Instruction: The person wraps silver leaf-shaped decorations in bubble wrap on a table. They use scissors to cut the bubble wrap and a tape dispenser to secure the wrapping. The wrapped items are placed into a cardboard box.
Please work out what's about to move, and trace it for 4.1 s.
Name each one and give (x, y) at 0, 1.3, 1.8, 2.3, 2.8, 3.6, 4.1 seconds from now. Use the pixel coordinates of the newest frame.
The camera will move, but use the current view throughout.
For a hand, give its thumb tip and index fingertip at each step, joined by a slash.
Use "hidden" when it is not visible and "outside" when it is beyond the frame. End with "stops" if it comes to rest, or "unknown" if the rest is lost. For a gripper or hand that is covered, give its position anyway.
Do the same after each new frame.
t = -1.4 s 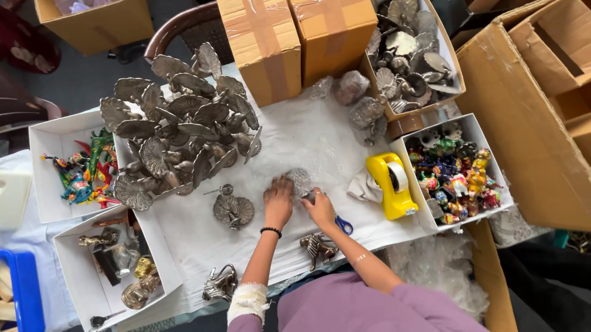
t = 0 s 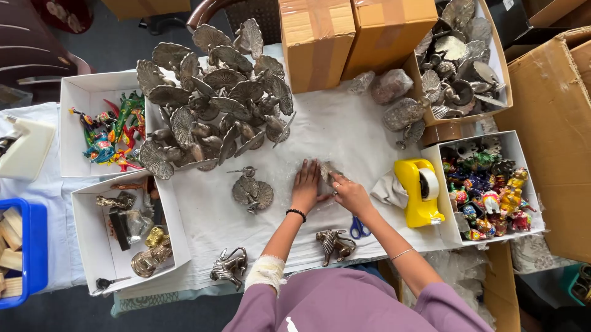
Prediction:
silver leaf-shaped decoration: (329, 173) (327, 177) (338, 184) (335, 181) (324, 173) stops
piece of clear bubble wrap: (324, 177) (322, 177) (334, 175) (337, 178) (324, 173) stops
left hand: (328, 196)/(316, 163) (302, 186)/(301, 193) (339, 170)/(338, 176) (338, 160)/(340, 154) (314, 149)/(319, 148) (320, 162)/(323, 155) (325, 155)/(321, 147)
right hand: (335, 195)/(336, 187) (333, 195)/(328, 188) (338, 200)/(334, 183) (350, 183)/(349, 184) (347, 189)/(343, 185) (343, 191)/(347, 188) (340, 187)/(345, 184)

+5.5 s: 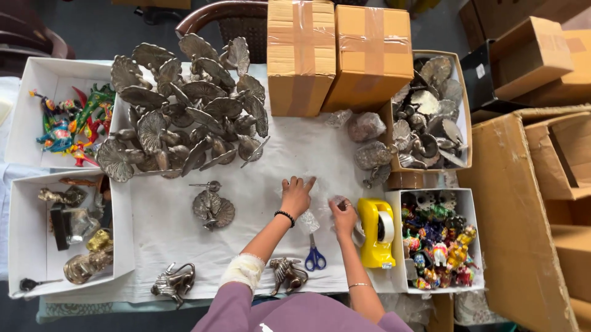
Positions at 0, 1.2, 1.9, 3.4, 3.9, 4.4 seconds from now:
piece of clear bubble wrap: (314, 208) (316, 209) (315, 208) (302, 206) stops
left hand: (305, 194)/(314, 176) (303, 196)/(310, 188) (309, 191)/(315, 181) (302, 216)/(303, 204) (307, 216)/(305, 200) (309, 221)/(295, 189)
right hand: (332, 201)/(338, 197) (332, 217)/(324, 203) (327, 205)/(333, 207) (313, 218)/(313, 201) (311, 218)/(308, 200) (308, 220)/(304, 203)

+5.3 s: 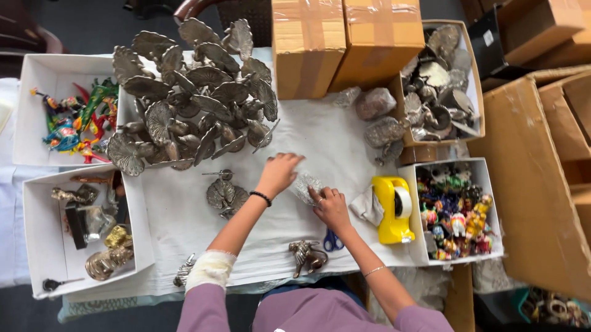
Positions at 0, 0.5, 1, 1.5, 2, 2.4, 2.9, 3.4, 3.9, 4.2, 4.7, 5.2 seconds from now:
left hand: (292, 172)/(297, 159) (290, 170)/(297, 168) (297, 197)/(303, 186) (297, 196)/(299, 191) (298, 196)/(301, 193) (297, 198)/(300, 194) (297, 198)/(301, 193) (297, 201)/(301, 196) (297, 202)/(302, 195) (300, 201)/(303, 196) (300, 206)/(310, 188) (292, 215)/(300, 191)
right hand: (316, 208)/(308, 187) (312, 208)/(302, 189) (315, 206)/(303, 191) (422, 243)/(425, 234) (402, 223)/(396, 223) (405, 227)/(395, 226) (400, 222)/(395, 225) (411, 237)/(401, 238) (405, 248)/(395, 247) (401, 242)/(392, 245) (386, 254)/(370, 255) (327, 188)/(300, 197)

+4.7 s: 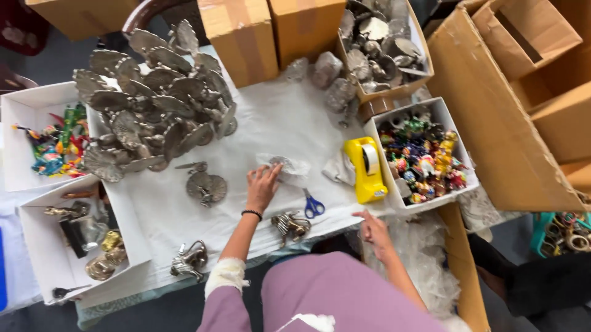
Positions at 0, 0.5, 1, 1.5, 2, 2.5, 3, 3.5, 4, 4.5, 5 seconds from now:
silver leaf-shaped decoration: (281, 164) (280, 165) (279, 163) (280, 163) (280, 169) (290, 170) (295, 160) stops
piece of clear bubble wrap: (283, 166) (280, 165) (280, 163) (281, 163) (280, 170) (289, 169) (295, 160) stops
left hand: (278, 183)/(282, 163) (272, 192)/(272, 168) (266, 182)/(276, 164) (263, 185)/(281, 168) (271, 203)/(276, 195) (276, 178)/(281, 172) (294, 189)/(281, 179) (292, 189)/(289, 186) (297, 190)/(299, 183) (301, 185)/(298, 182) (302, 198)/(293, 183)
right hand: (367, 210)/(354, 215) (297, 160)/(276, 174) (298, 159)/(280, 173) (301, 176)/(281, 190) (297, 162)/(297, 155) (298, 164)/(300, 163) (319, 166)/(315, 161) (310, 184)/(301, 181) (321, 183)/(310, 185) (309, 185)/(304, 184) (301, 180)/(299, 173)

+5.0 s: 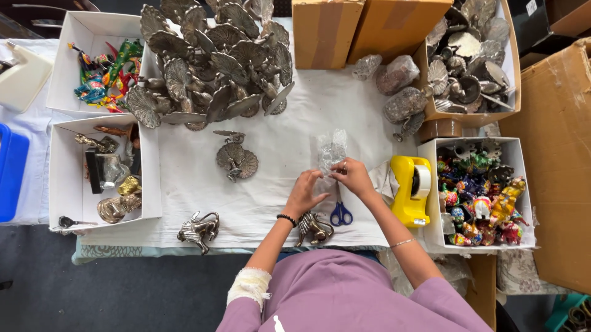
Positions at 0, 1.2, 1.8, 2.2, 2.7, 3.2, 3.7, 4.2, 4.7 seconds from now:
silver leaf-shaped decoration: (332, 155) (335, 151) (337, 153) (336, 148) (335, 153) (335, 154) (336, 150) (344, 145) (343, 144)
piece of clear bubble wrap: (332, 152) (336, 150) (336, 150) (335, 146) (336, 151) (336, 150) (336, 147) (344, 145) (343, 144)
left hand: (327, 193)/(323, 176) (329, 172)/(334, 171) (334, 169)/(334, 167) (333, 166)/(331, 161) (336, 168)/(322, 147) (330, 169)/(321, 152) (334, 170)/(318, 150) (335, 152)/(331, 147) (337, 150)/(339, 133)
right hand: (330, 175)/(331, 167) (349, 180)/(351, 166) (417, 211)/(412, 212) (416, 226)/(411, 226) (353, 201)/(356, 198) (334, 169)/(340, 163) (335, 159)/(363, 138) (350, 153)/(358, 135) (350, 148)/(352, 137)

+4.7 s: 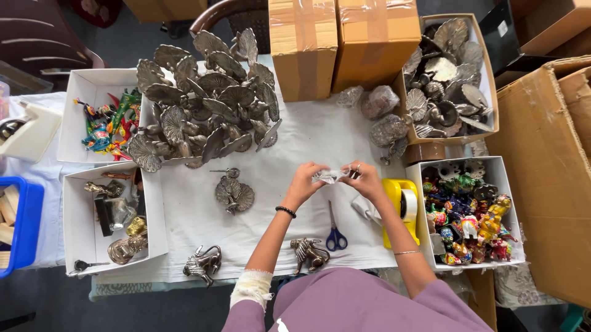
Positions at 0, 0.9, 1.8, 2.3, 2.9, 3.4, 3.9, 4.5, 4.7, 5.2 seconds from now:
silver leaf-shaped decoration: (332, 176) (328, 173) (328, 169) (323, 171) (322, 173) (326, 168) (320, 168) stops
piece of clear bubble wrap: (332, 176) (327, 173) (328, 169) (323, 171) (321, 172) (326, 168) stops
left hand: (326, 183)/(327, 167) (328, 179)/(327, 165) (322, 175)/(326, 172) (320, 178)/(321, 171) (325, 192)/(323, 181) (317, 169)/(319, 163) (319, 167)/(320, 165) (318, 166)/(319, 165) (317, 164)/(318, 162) (318, 165)/(316, 160)
right hand: (340, 180)/(341, 169) (334, 177)/(337, 170) (330, 172)/(331, 163) (332, 171)/(325, 171) (329, 172)/(328, 166) (332, 176)/(329, 168) (408, 225)/(403, 227) (404, 244)/(407, 243) (400, 250)/(400, 250) (323, 172)/(323, 175)

